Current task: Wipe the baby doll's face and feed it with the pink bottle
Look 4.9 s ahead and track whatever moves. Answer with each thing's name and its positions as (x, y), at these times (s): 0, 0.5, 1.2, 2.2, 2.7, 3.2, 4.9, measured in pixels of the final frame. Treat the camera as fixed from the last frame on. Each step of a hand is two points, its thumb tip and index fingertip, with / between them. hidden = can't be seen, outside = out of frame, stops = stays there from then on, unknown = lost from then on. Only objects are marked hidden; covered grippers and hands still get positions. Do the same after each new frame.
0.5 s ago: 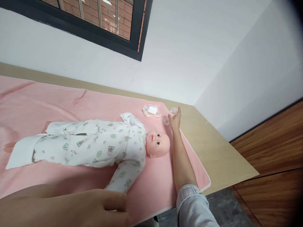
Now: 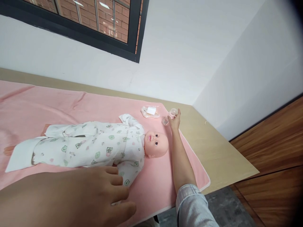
pink baby bottle: (169, 118) (166, 110) (132, 111) (93, 108) (92, 111) (92, 107) (92, 107)
clear bottle cap: (174, 112) (172, 103) (143, 101) (167, 121) stops
baby doll in white pajamas: (108, 145) (108, 145) (108, 145) (108, 145) (108, 145) (108, 145) (117, 146)
right hand: (169, 117)/(178, 109) (165, 108)/(176, 99) (135, 112)/(147, 89) (166, 124)/(169, 117) (166, 122)/(170, 117) (168, 120)/(172, 117) (145, 126)/(149, 133)

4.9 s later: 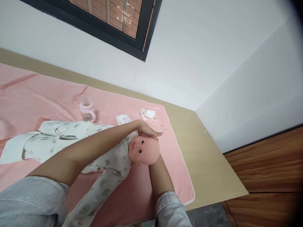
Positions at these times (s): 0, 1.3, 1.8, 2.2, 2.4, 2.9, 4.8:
pink baby bottle: (88, 111) (88, 111) (88, 111) (87, 112) (87, 112) (86, 99) (117, 141)
baby doll in white pajamas: (103, 158) (97, 151) (95, 148) (96, 147) (95, 147) (95, 147) hidden
left hand: (163, 137)/(153, 145) (121, 109)/(120, 113) (76, 99)/(71, 99) (92, 118)/(85, 104) (92, 117)/(86, 105) (95, 103)/(94, 92) (111, 143)/(123, 136)
right hand: (141, 130)/(143, 139) (126, 151)/(125, 147) (131, 159)/(131, 154) (137, 164)/(136, 158) (141, 166)/(142, 163) (143, 167)/(145, 165) unknown

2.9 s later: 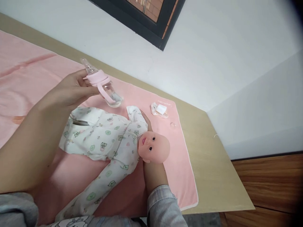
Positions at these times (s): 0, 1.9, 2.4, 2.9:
pink baby bottle: (102, 84) (129, 134) stops
baby doll in white pajamas: (105, 136) hidden hidden (107, 151)
left hand: (110, 90)/(109, 77) (122, 135)/(134, 129) (122, 136)/(139, 128) (122, 135)/(138, 128)

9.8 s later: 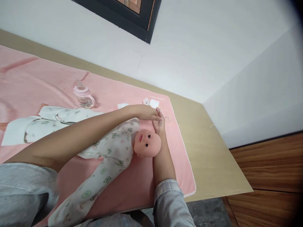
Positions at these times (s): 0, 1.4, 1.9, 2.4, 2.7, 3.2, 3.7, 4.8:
white wipe: (154, 103) (140, 120) (133, 119) (132, 123) (135, 135) (136, 136) (136, 133) (140, 131)
left hand: (162, 122)/(155, 124) (141, 126)/(137, 126) (141, 124)/(138, 123) (136, 124)/(132, 127) (135, 135)/(126, 135) (136, 137)/(129, 139) (135, 134)/(129, 136) (139, 131)/(142, 134)

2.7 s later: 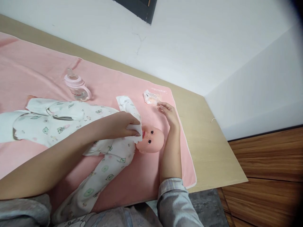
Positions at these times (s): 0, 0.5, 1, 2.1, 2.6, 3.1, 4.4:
white wipe: (136, 132) (137, 132) (137, 130) (141, 127) (144, 131) (144, 132) (139, 128)
left hand: (136, 132)/(127, 132) (137, 133)/(129, 136) (136, 130)/(130, 133) (140, 127)/(144, 129) (140, 132)/(142, 137) (141, 132)/(139, 138) (138, 132)/(144, 124)
right hand: (160, 106)/(158, 104) (157, 111)/(155, 109) stops

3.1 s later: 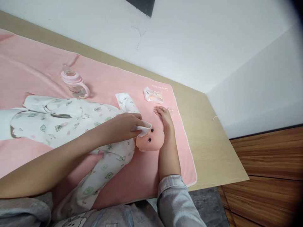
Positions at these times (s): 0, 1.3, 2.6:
white wipe: (143, 130) (139, 126) (136, 129)
left hand: (141, 130)/(139, 136) (138, 130)/(143, 122) (138, 133)/(141, 133)

